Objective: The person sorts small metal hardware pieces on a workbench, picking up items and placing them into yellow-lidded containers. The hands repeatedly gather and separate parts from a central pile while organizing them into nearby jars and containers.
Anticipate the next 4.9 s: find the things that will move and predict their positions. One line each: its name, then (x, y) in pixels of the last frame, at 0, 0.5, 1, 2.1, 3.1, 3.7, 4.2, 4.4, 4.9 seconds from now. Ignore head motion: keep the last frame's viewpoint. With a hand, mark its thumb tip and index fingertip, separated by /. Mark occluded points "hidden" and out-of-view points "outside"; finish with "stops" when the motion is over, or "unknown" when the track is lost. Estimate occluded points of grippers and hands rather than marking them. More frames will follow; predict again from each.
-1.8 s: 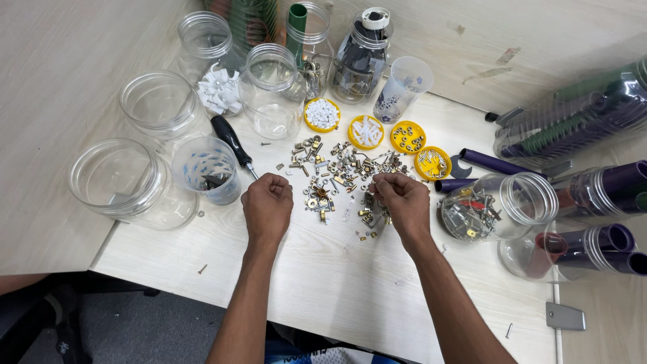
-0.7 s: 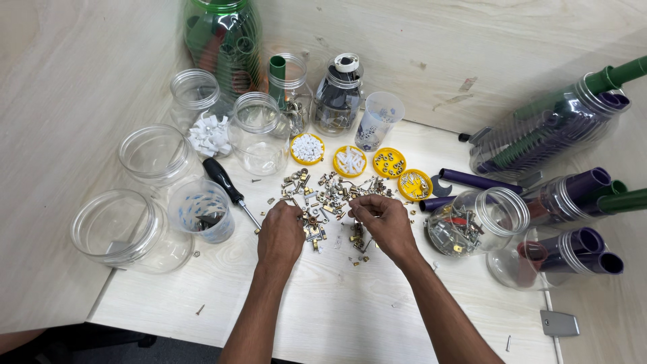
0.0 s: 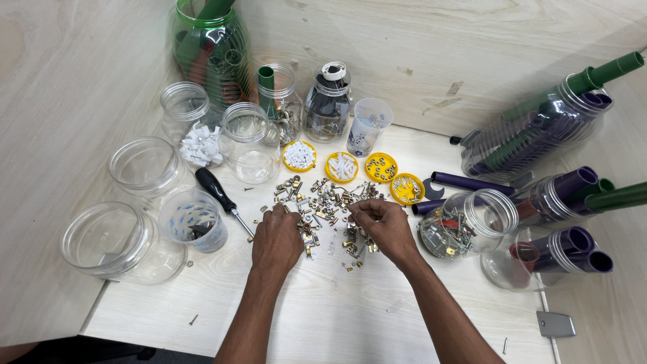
pile of small metal hardware: (330, 210) (330, 210) (330, 210) (330, 210) (344, 207) (343, 213) (338, 209) (341, 210) (354, 214)
small metal nut: hidden hidden (285, 215) (355, 158) hidden hidden hidden hidden hidden
left hand: (290, 230)/(296, 221) (289, 229)/(295, 222) (290, 216)/(288, 213) (357, 159)/(353, 162) (336, 218)/(324, 205) (337, 238)/(301, 210) (335, 237)/(302, 210) (336, 223)/(303, 197) (335, 208)/(313, 184)
right hand: (354, 212)/(351, 210) (357, 217)/(354, 214) (355, 216)/(352, 214) (386, 155)/(382, 159) (373, 223)/(394, 195) (358, 239)/(396, 221) (368, 221)/(385, 210) (380, 215)/(383, 212) (381, 217)/(384, 214)

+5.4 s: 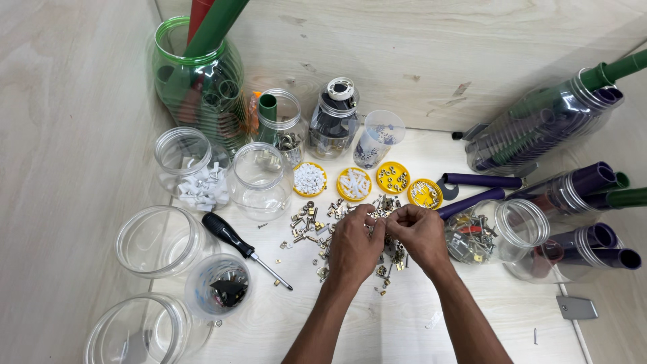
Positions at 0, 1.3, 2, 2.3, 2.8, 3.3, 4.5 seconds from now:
pile of small metal hardware: (354, 224) (354, 224) (354, 224) (367, 225) (351, 222) (355, 218) (361, 232)
small metal fastener: (383, 217) (368, 166) (382, 139) hidden hidden hidden hidden
left hand: (382, 220)/(372, 210) (376, 160)/(374, 160) (388, 142)/(377, 131) (387, 200)/(373, 195) (355, 252)/(332, 227) (352, 249)/(349, 231) (340, 246)/(345, 237)
right hand: (389, 222)/(391, 223) (417, 204)/(412, 204) (416, 211)/(411, 209) (391, 244)/(405, 204) (375, 264)/(379, 221) (376, 238)/(373, 227) (402, 230)/(398, 224)

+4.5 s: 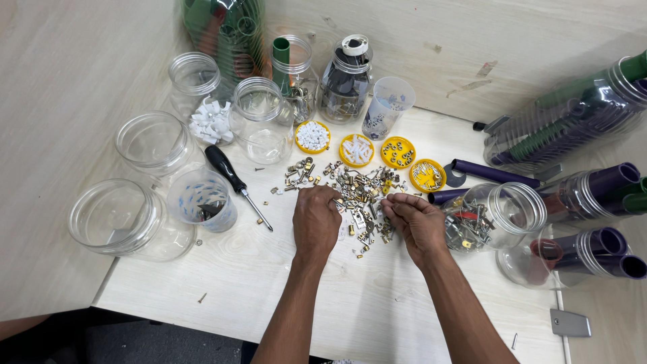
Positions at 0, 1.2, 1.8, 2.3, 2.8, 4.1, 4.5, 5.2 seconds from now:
left hand: (330, 203)/(338, 197) (360, 204)/(353, 184) (366, 180)/(362, 167) (366, 189)/(368, 180) (364, 185)/(369, 178) (359, 204)/(342, 181) (347, 211)/(330, 186) (330, 242)/(320, 215)
right hand: (397, 203)/(394, 197) (398, 225)/(400, 217) (402, 223)/(403, 218) (399, 223)/(401, 219) (400, 221)/(402, 219) (358, 220)/(377, 192) (367, 211)/(387, 194) (351, 241)/(366, 225)

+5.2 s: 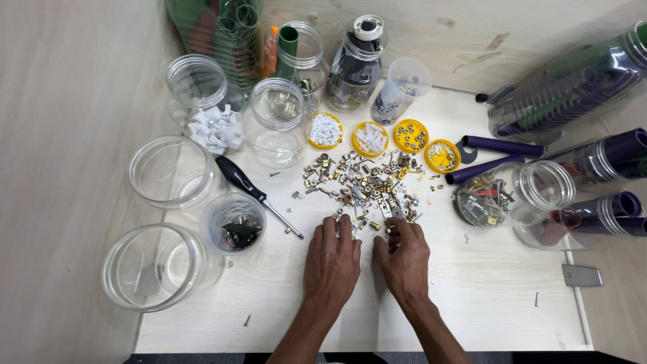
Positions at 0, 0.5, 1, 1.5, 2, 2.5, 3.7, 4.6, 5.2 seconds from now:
thin silver screw: hidden (367, 219) (388, 226) (387, 225) (419, 192) (529, 187) hidden hidden hidden
left hand: (359, 244)/(344, 218) (330, 229)/(328, 217) (308, 200)/(305, 193) (316, 196)/(312, 193) (422, 200)/(412, 200) (532, 202)/(530, 185) (344, 191)/(335, 187) (323, 180)/(314, 170) (352, 174)/(343, 175)
right hand: (377, 239)/(389, 220) (363, 225)/(371, 211) (382, 230)/(385, 224) (392, 233)/(390, 226) (427, 200)/(414, 196) (537, 182)/(523, 185) (453, 183)/(443, 184) (413, 186)/(404, 186) (406, 190)/(398, 188)

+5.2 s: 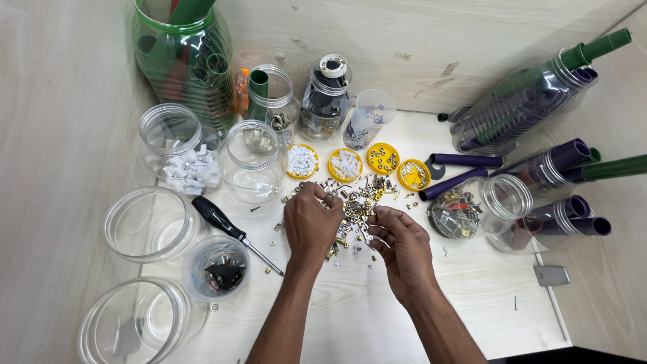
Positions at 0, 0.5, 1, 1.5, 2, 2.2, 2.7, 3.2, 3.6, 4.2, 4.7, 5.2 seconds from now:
small metal screw: (326, 203) (479, 187) (515, 185) hidden hidden hidden hidden hidden hidden hidden hidden hidden
small metal pin: hidden hidden hidden hidden hidden hidden hidden hidden (400, 198) (508, 189) hidden hidden
left hand: (332, 201)/(323, 203) (478, 195)/(472, 190) (516, 192)/(506, 186) (383, 210)/(375, 205) (379, 214)/(373, 207) (375, 207)/(371, 206) (379, 217)/(372, 212) (378, 215)/(372, 208) (409, 206)/(393, 208) (507, 189)/(501, 189) (400, 209)/(396, 214) (317, 203)/(308, 203)
right hand: (384, 213)/(376, 212) (411, 226)/(402, 221) (431, 229)/(414, 230) (413, 236)/(403, 240) (417, 235)/(406, 240) (417, 237)/(405, 243) (423, 238)/(412, 243) (423, 240)/(413, 246) (417, 244)/(408, 250) (427, 242)/(414, 244) (411, 242)/(404, 250) (393, 241)/(385, 251)

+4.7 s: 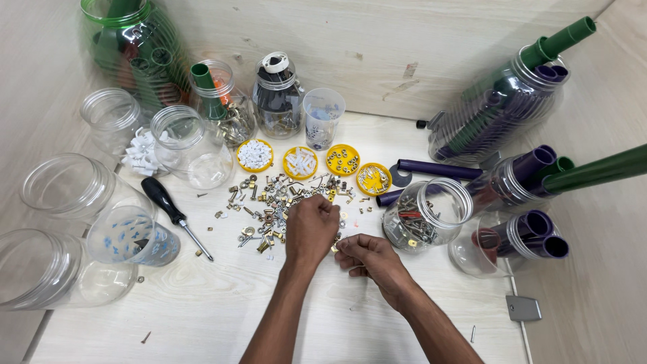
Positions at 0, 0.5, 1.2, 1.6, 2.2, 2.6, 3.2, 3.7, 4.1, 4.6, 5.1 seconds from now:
small metal terminal piece: hidden hidden (273, 198) (317, 196) (413, 197) hidden hidden hidden hidden hidden hidden
left hand: (335, 209)/(332, 214) (260, 199)/(252, 197) (274, 201)/(268, 198) (315, 204)/(316, 199) (404, 206)/(405, 199) (398, 217)/(398, 215) (306, 222)/(302, 215) (283, 230)/(272, 200) (280, 237)/(271, 210) (279, 239)/(273, 222) (293, 235)/(286, 221)
right hand: (346, 244)/(340, 252) (321, 240)/(315, 250) (294, 219)/(289, 220) (322, 201)/(320, 197) (422, 193)/(426, 186) (453, 200)/(451, 194) (331, 245)/(342, 232) (316, 243)/(345, 218) (315, 228)/(323, 225) (318, 224)/(321, 219) (322, 221)/(327, 216)

